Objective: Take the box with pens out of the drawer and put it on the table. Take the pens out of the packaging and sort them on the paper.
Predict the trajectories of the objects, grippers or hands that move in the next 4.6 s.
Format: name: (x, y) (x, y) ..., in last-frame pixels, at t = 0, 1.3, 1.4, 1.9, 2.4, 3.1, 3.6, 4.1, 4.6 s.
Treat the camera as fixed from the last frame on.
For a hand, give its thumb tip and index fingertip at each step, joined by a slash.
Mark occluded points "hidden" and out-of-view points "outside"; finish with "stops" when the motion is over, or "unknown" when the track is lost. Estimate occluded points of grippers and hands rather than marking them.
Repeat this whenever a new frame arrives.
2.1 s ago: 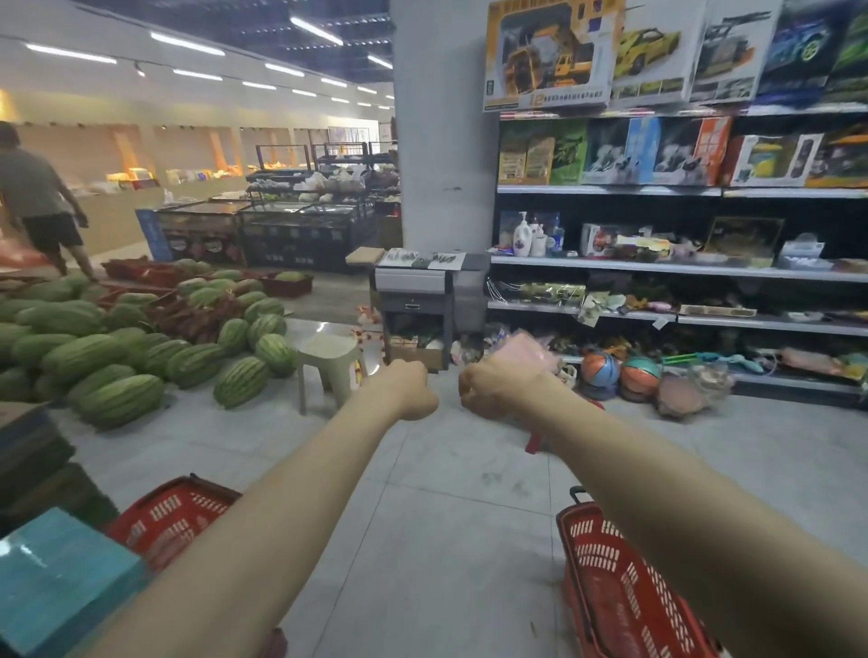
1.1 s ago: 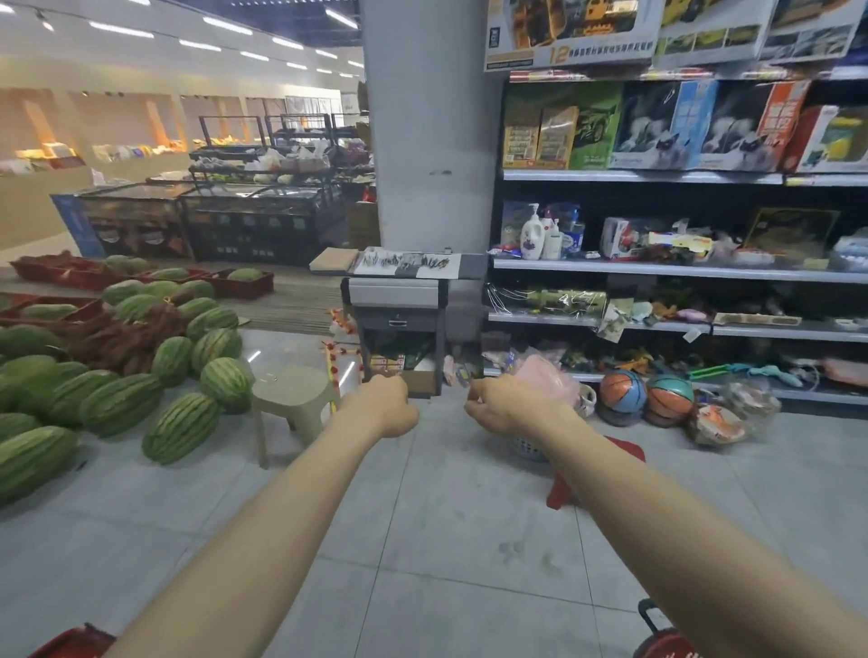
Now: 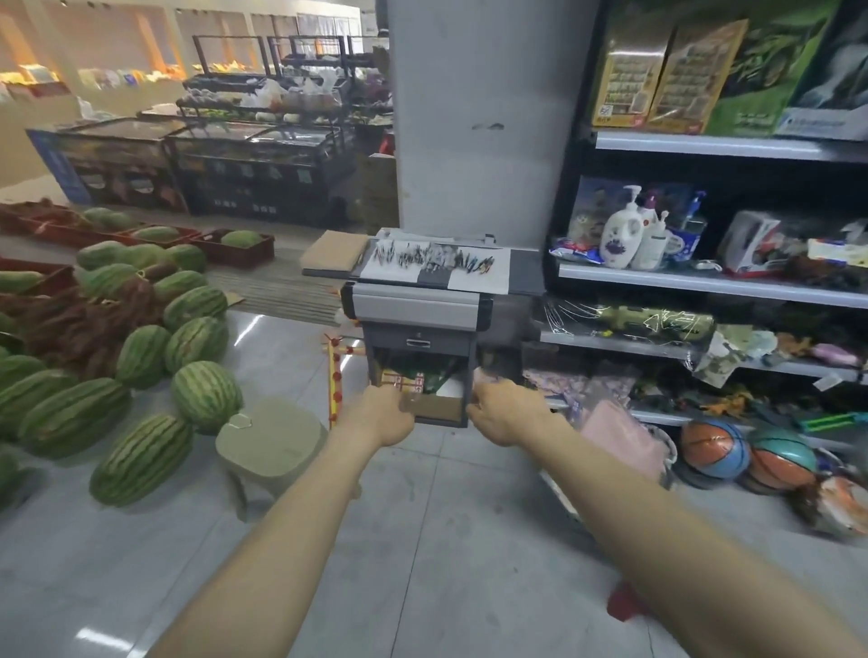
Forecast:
left hand: (405, 412)/(402, 419) (403, 273)/(401, 279) (399, 269)/(396, 273) (404, 256)/(401, 261) (422, 247)/(420, 251) (418, 249)/(420, 252) (436, 248)/(437, 253) (453, 254)/(453, 257) (446, 251)/(441, 253)
right hand: (473, 400)/(483, 398) (431, 265)/(436, 270) (427, 257)/(432, 263) (430, 249)/(435, 255) (446, 242)/(449, 247) (459, 247)/(463, 251) (468, 253)/(474, 258) (476, 253)/(480, 257) (461, 250)/(469, 255)

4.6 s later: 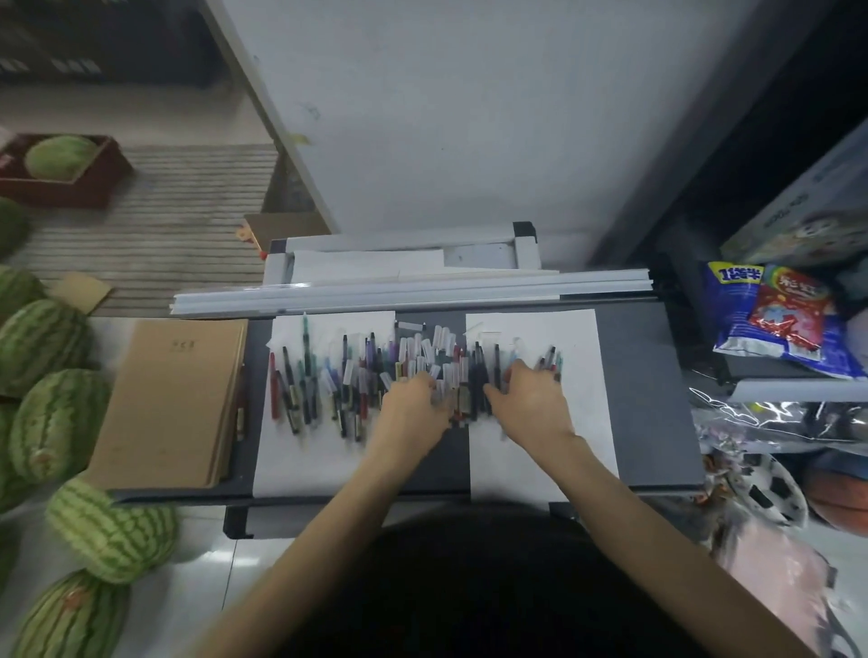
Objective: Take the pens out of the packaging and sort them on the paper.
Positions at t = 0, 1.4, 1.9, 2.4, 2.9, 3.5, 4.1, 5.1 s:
bunch of clear pen caps: hidden hidden hidden (470, 369) (470, 389) (470, 386) (470, 384) (464, 409)
small handful of clear pen caps: hidden hidden hidden (403, 375) (391, 388) (372, 358) hidden hidden
left hand: (449, 394)/(437, 398) (422, 378)/(430, 353) (420, 376)/(422, 377) (419, 378)/(419, 358) (394, 372)/(402, 376) (382, 353)/(391, 374) (399, 349)/(379, 367) (399, 378)/(373, 393)
right hand: (487, 382)/(508, 385) (468, 372)/(470, 356) (455, 378)/(460, 365) (465, 372)/(469, 362) (462, 359)/(459, 374) (442, 364)/(444, 385) (467, 366)/(454, 369) (457, 400)/(451, 411)

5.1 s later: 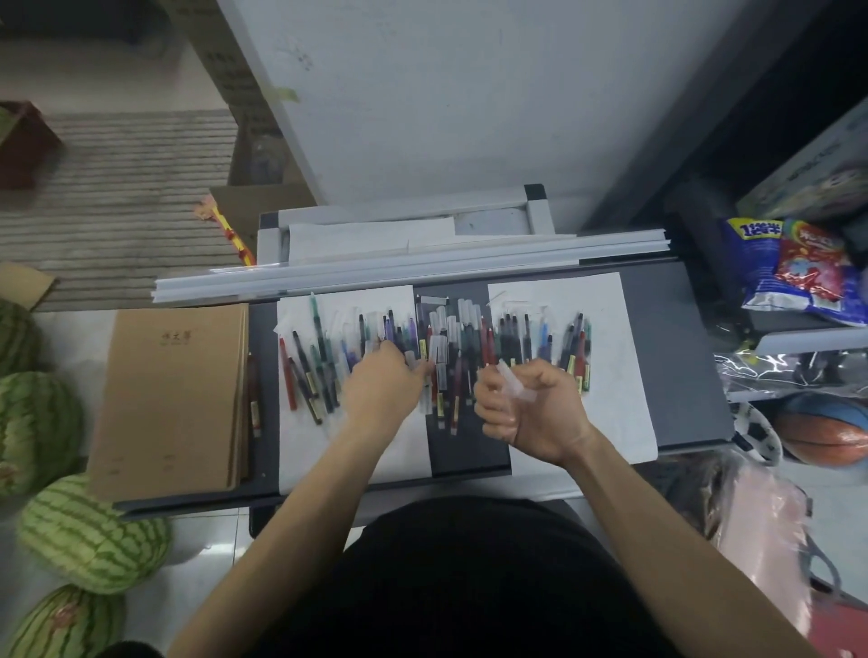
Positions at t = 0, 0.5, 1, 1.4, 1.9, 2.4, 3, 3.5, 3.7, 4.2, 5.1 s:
bunch of clear pen caps: (514, 384) (476, 395) (457, 385) (442, 376) (523, 403) (637, 370) (616, 359) (607, 350) (610, 352) (614, 353) (607, 351)
left hand: (427, 357)/(399, 374) (418, 363)/(402, 371) (422, 370)/(405, 380) (395, 356)/(387, 376) (497, 368)/(491, 397) (626, 349)/(621, 372) (592, 381)/(600, 357) (585, 373)/(590, 319) (589, 380)/(589, 317) (589, 379)/(582, 328) (490, 391)/(485, 365)
right hand: (505, 375)/(500, 387) (461, 373)/(463, 387) (440, 369)/(463, 362) (442, 369)/(443, 388) (507, 376)/(501, 402) (645, 366)/(625, 375) (634, 346)/(626, 350) (609, 344)/(606, 329) (609, 344)/(609, 327) (618, 359)/(626, 334) (538, 379)/(568, 378)

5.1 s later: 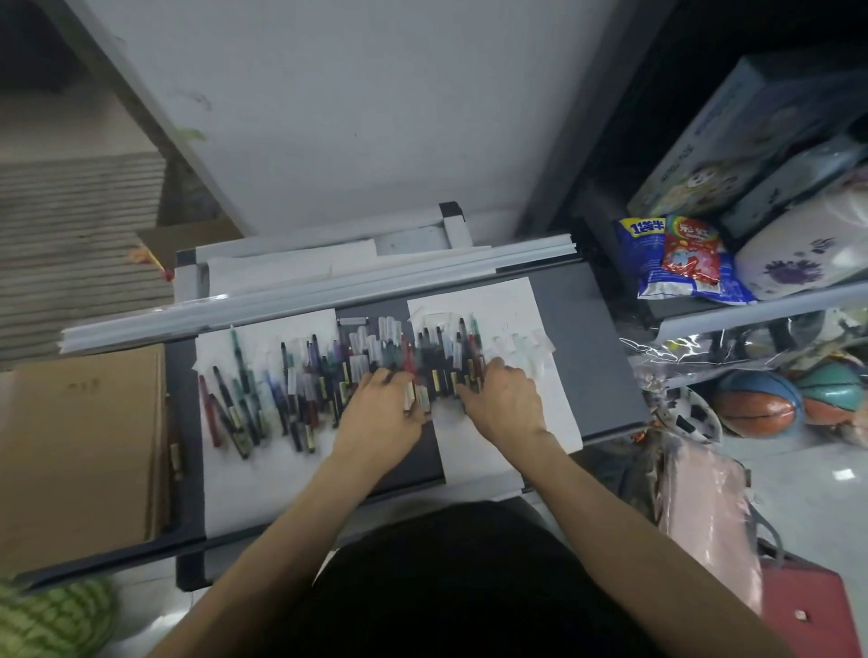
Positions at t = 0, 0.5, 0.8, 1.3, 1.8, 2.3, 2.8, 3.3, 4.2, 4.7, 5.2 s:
bundle of colored pens: (452, 355) (452, 355) (452, 355) (452, 355) (457, 368) (403, 397) (414, 392) (404, 393) (405, 386) (421, 393) (388, 403)
left hand: (413, 403)/(408, 378) (417, 404)/(418, 381) (411, 400)/(413, 385) (420, 394)/(420, 378) (459, 347)/(479, 357) (403, 381)/(418, 382) (427, 371)/(436, 374) (409, 380)/(419, 384) (415, 380)/(419, 384) (431, 389)/(446, 398) (391, 391)/(406, 395)
right hand: (460, 386)/(489, 382) (452, 382)/(487, 375) (456, 380)/(482, 381) (469, 373)/(483, 383) (448, 384)/(459, 404) (477, 375)/(497, 399) (439, 399)/(440, 409) (448, 379)/(472, 383) (460, 388)/(466, 404) (438, 405)/(446, 417) (429, 381)/(443, 398)

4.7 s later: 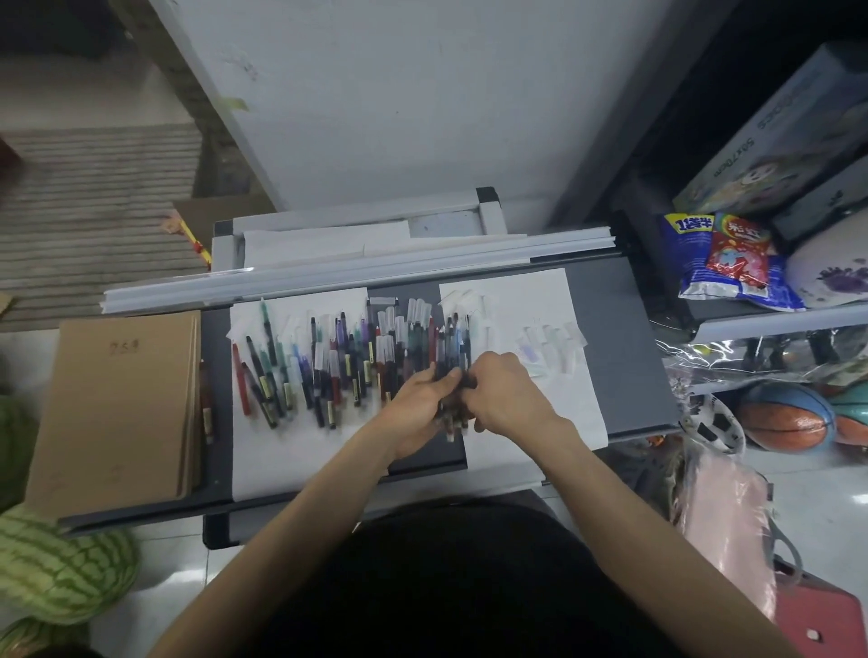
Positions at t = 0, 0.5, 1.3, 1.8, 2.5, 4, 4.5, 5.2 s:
bundle of colored pens: (450, 377) (412, 387) (384, 392) (393, 364) (417, 387) (119, 357) (102, 368) (72, 383)
left hand: (461, 374)/(475, 384) (420, 373)/(435, 379) (403, 379)/(413, 380) (417, 367)/(420, 361) (437, 396)/(435, 366) (220, 372)/(223, 363) (210, 386)/(203, 370) (207, 389)/(211, 374)
right hand: (467, 390)/(474, 403) (458, 366)/(472, 384) (453, 362)/(472, 377) (458, 356)/(459, 366) (441, 401)/(441, 388) (224, 382)/(218, 375) (229, 377)/(228, 376) (249, 383)/(249, 370)

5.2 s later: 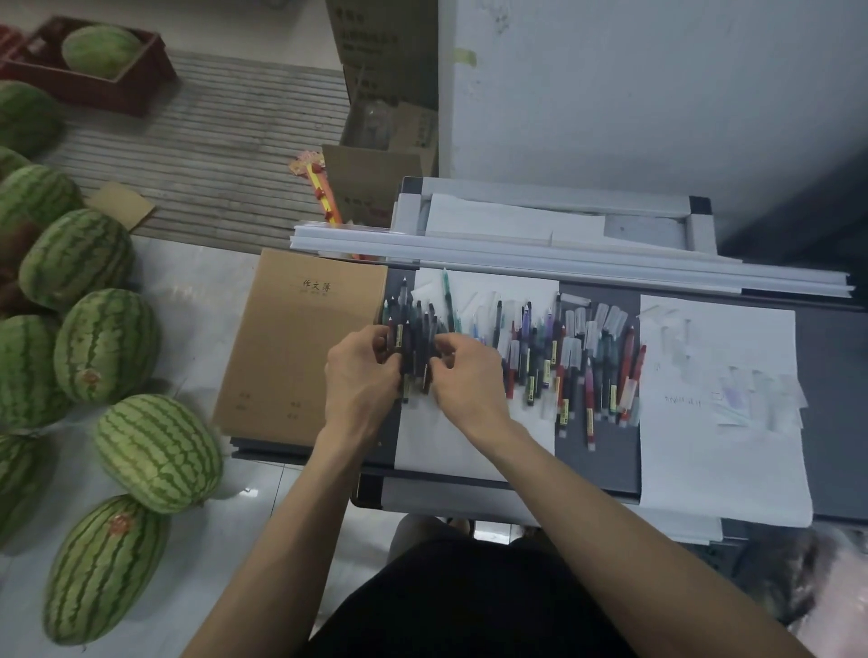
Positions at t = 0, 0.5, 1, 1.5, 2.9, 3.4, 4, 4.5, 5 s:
bundle of colored pens: (411, 339) (435, 341) stops
few translucent pen caps: hidden hidden (428, 282) (405, 278) (445, 342) (448, 339) (491, 343) (489, 338) (425, 343)
few translucent pen caps: hidden hidden hidden (463, 303) (503, 333) (575, 347) (556, 370) (514, 354) (557, 381)
left hand: (400, 352)/(405, 337) (417, 291)/(421, 277) (427, 286)/(429, 272) (412, 282)/(421, 275) (451, 327)/(450, 340) (442, 327)/(461, 339) (504, 354)/(507, 334) (498, 331)/(495, 333) (430, 335)/(441, 348)
right hand: (439, 356)/(436, 342) (448, 322)/(446, 317) (496, 315)/(490, 307) (470, 307)/(452, 286) (505, 332)/(505, 326) (572, 342)/(567, 356) (554, 346)/(533, 352) (512, 366)/(518, 335) (566, 373)/(542, 367)

